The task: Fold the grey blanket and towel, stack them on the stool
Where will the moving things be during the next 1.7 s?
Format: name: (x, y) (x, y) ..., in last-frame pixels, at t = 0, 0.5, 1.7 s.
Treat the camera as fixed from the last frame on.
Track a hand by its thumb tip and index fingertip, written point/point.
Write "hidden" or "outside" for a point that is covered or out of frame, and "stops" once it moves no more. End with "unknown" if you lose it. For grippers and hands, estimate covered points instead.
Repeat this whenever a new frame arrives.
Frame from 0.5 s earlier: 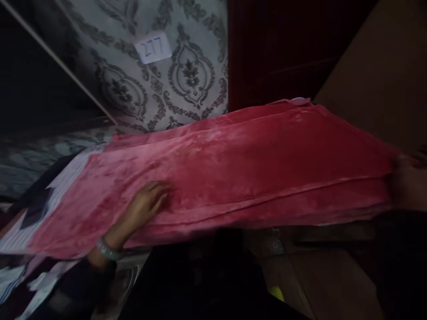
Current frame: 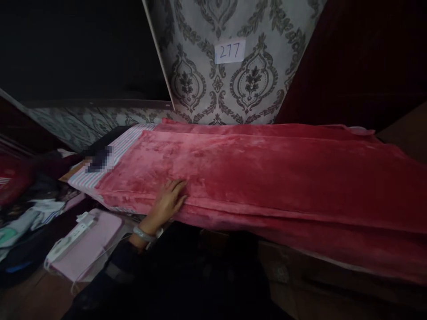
left hand: (184, 195)/(188, 184) (191, 193)/(196, 185) (188, 196)/(193, 199)

